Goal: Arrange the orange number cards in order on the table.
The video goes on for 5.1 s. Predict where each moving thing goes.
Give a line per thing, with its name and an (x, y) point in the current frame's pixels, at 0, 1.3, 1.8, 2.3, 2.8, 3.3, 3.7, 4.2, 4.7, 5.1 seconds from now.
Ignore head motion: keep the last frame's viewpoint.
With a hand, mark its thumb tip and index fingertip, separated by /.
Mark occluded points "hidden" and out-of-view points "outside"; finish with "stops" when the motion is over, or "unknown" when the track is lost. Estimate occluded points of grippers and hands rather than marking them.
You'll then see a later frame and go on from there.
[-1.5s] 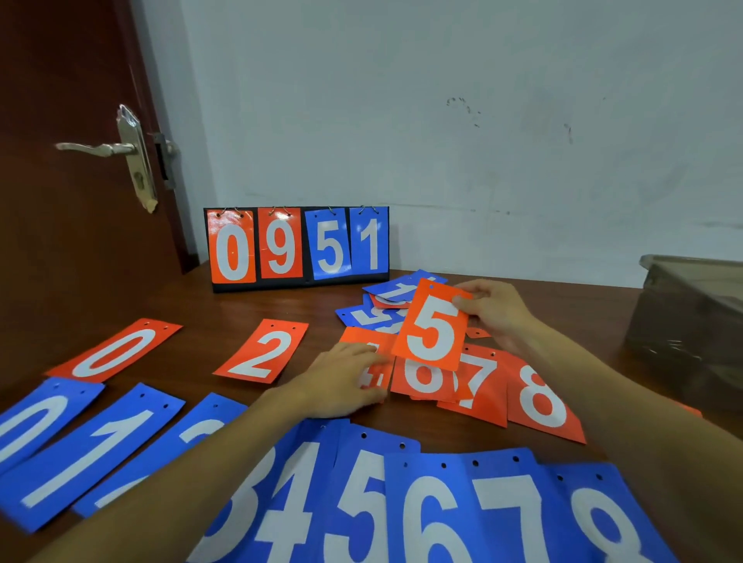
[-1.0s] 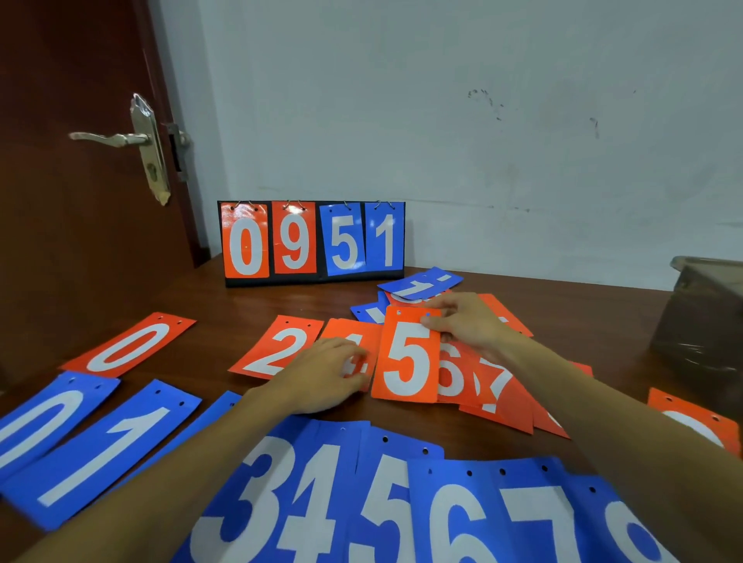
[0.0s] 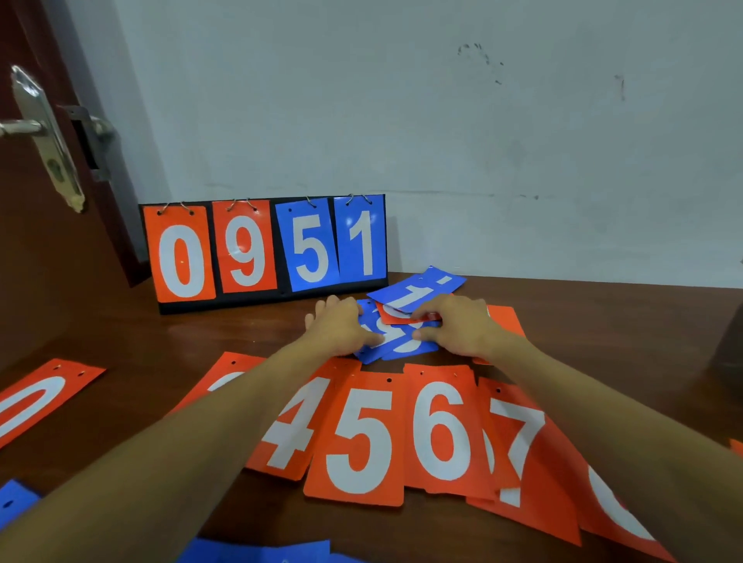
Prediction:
blue 5 card: (392, 337) (349, 429) (518, 434) outside outside outside outside stops
blue 9 card: hidden (432, 276) (356, 240) (376, 342) (268, 397) (252, 432) (285, 441) (435, 414) outside outside
left hand: (383, 336)/(358, 310) (376, 338)/(359, 307) (431, 356)/(431, 309) (426, 432)/(410, 381) (252, 429)/(249, 430) (209, 513)/(198, 472) (246, 548)/(228, 492) (385, 536)/(357, 482) outside outside
right hand: (413, 330)/(411, 312) (397, 318)/(403, 272) (467, 346)/(490, 335) (417, 365)/(443, 316) (365, 424)/(369, 413) outside (360, 482)/(359, 468) (492, 460)/(509, 413) outside outside

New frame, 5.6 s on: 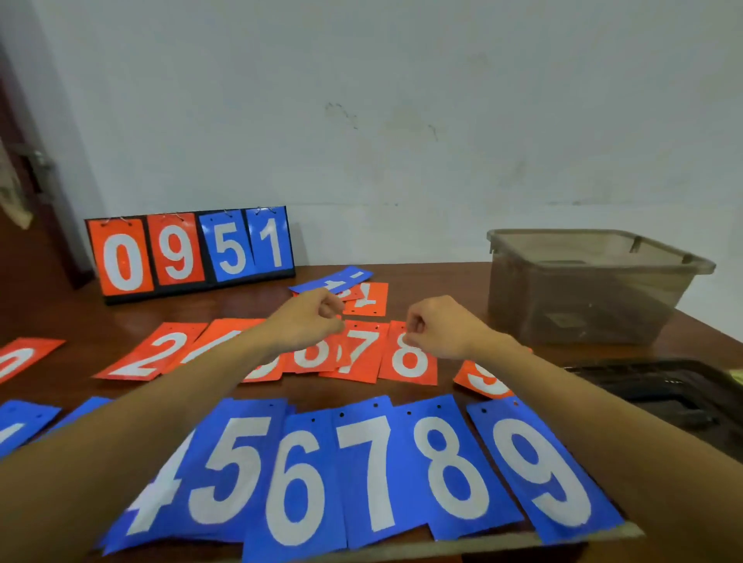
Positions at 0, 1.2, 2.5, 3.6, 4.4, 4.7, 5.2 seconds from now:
orange 1 card: (367, 298) (374, 309) (341, 300) (86, 339) (78, 363) stops
blue 1 card: (325, 286) (327, 287) (286, 267) outside outside outside outside
left hand: (346, 323)/(347, 310) (324, 288)/(315, 280) (278, 273)/(283, 270) outside outside outside outside
right hand: (406, 336)/(411, 336) (353, 290)/(352, 288) (356, 287)/(350, 261) (122, 306)/(122, 294) (48, 294)/(51, 288) (12, 352)/(18, 341) (54, 375)/(82, 368)

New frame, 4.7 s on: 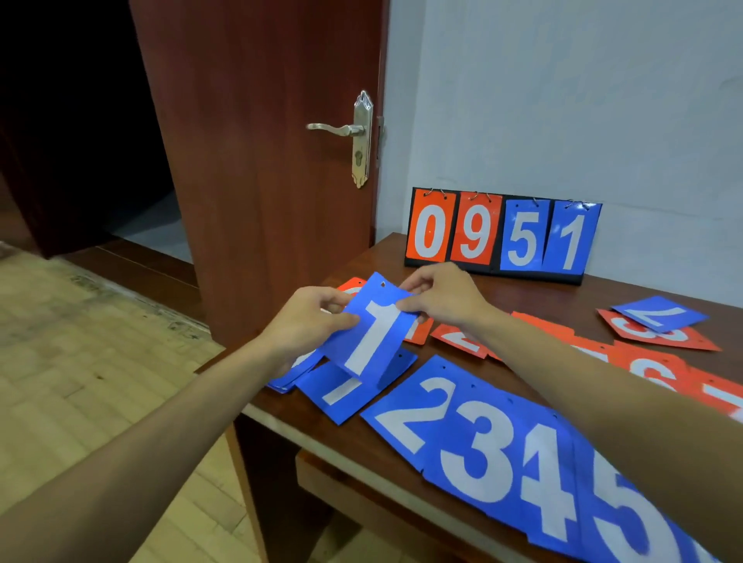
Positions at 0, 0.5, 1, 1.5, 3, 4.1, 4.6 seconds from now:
orange 3 card: (654, 332) (654, 332) (654, 332) (654, 332) outside outside outside
blue 1 card: (371, 330) (369, 376) stops
blue 7 card: (659, 313) (659, 313) (659, 313) (657, 318) outside outside outside
left hand: (359, 317)/(362, 308) (393, 332)/(404, 315) (612, 314)/(609, 315) (648, 302)/(615, 291) outside (728, 414)/(705, 388) (706, 381)/(690, 370)
right hand: (397, 301)/(399, 293) (421, 332)/(439, 333) (688, 333)/(687, 333) (688, 343)/(657, 328) outside outside outside

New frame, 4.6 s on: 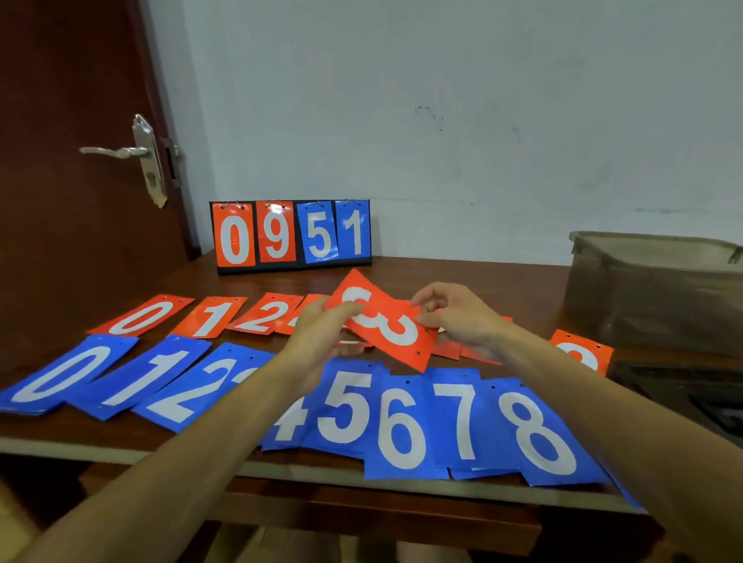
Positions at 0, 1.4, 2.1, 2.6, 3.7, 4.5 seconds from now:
orange 1 card: (210, 318) (210, 318) (210, 318) (210, 317) (170, 311) (170, 311)
orange 2 card: (266, 315) (251, 302) (245, 298) (225, 315) stops
orange 3 card: (381, 319) (317, 289) (270, 322) (284, 315) (264, 312) (264, 312)
left hand: (365, 303)/(361, 299) (262, 321)/(269, 304) (237, 310)/(247, 303) (208, 324)/(220, 306) (218, 309)/(234, 297) (331, 289)/(334, 289)
right hand: (416, 319)/(410, 306) (327, 269)/(324, 263) (282, 301)/(291, 285) (266, 310)/(284, 299) (263, 293)/(275, 289) (381, 295)/(377, 293)

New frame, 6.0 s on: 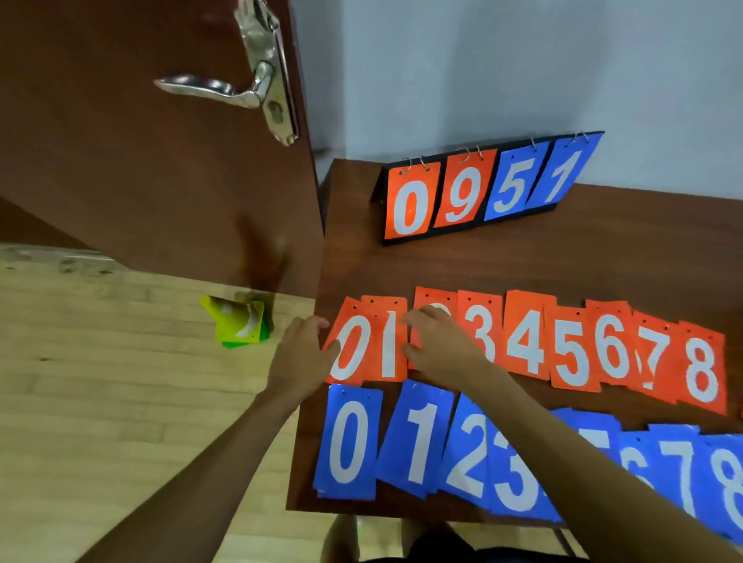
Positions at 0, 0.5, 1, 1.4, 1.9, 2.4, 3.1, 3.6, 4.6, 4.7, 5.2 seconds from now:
orange 0 card: (349, 345) (332, 341) (290, 309) hidden hidden hidden hidden hidden hidden hidden hidden
orange 1 card: (387, 340) (381, 341) (368, 323) (344, 367) (380, 380) (388, 345) (371, 329) (439, 313) (396, 276) (409, 273) hidden
orange 2 card: (433, 309) (433, 309) (433, 309) (433, 309) (433, 309) (427, 336) (436, 358) (437, 386) (416, 338) (418, 340) hidden
orange 3 card: (479, 329) (479, 329) (479, 329) (479, 329) (479, 329) (479, 329) (479, 329) (479, 329) (499, 339) (516, 359) (510, 394)
left hand: (340, 339)/(328, 323) (332, 322)/(311, 314) (286, 288)/(279, 278) (333, 327)/(335, 322) (386, 360)/(369, 337) (392, 329)/(376, 317) (370, 319)/(364, 308) (447, 348)/(426, 329) (424, 328)/(393, 305) (427, 328)/(402, 305) (536, 370)/(510, 342)
right hand: (404, 342)/(401, 313) (379, 331)/(377, 280) (378, 297)/(368, 281) (366, 332)/(371, 313) (460, 331)/(459, 305) (430, 321)/(429, 285) (455, 319)/(449, 305) (481, 334)/(480, 324) (506, 301)/(497, 283) (523, 314)/(518, 296) (521, 342)/(524, 328)

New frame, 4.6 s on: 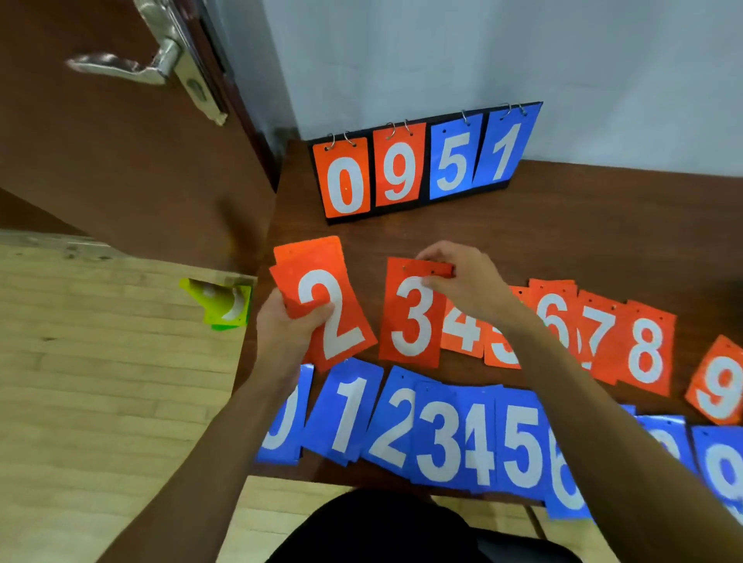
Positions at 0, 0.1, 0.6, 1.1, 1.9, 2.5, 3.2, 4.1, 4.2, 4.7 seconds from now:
orange 5 card: (503, 346) (503, 346) (503, 346) (503, 346) (503, 346) (503, 346) (503, 346) (502, 343) (504, 353) (555, 337)
orange 4 card: (462, 329) (462, 329) (462, 329) (459, 319) (433, 278) (444, 365) (461, 327) (458, 307) hidden hidden
orange 3 card: (413, 313) (417, 332) (397, 363) (413, 313) (353, 280) hidden hidden hidden hidden hidden
left hand: (331, 301)/(307, 279) (328, 300)/(310, 278) (417, 340)/(398, 313) (422, 290)/(407, 274) (356, 251)/(343, 240) (432, 319)/(441, 319) (479, 302)/(454, 287) (484, 303)/(490, 300) (510, 320)/(507, 307) (569, 316)/(545, 294)
right hand: (421, 276)/(413, 258) (425, 287)/(421, 269) (414, 314)/(418, 300) (475, 294)/(485, 261) (452, 240)/(445, 235) (488, 305)/(474, 280) (506, 322)/(499, 273) (534, 302)/(523, 289) (532, 304)/(528, 285) (585, 309)/(581, 282)

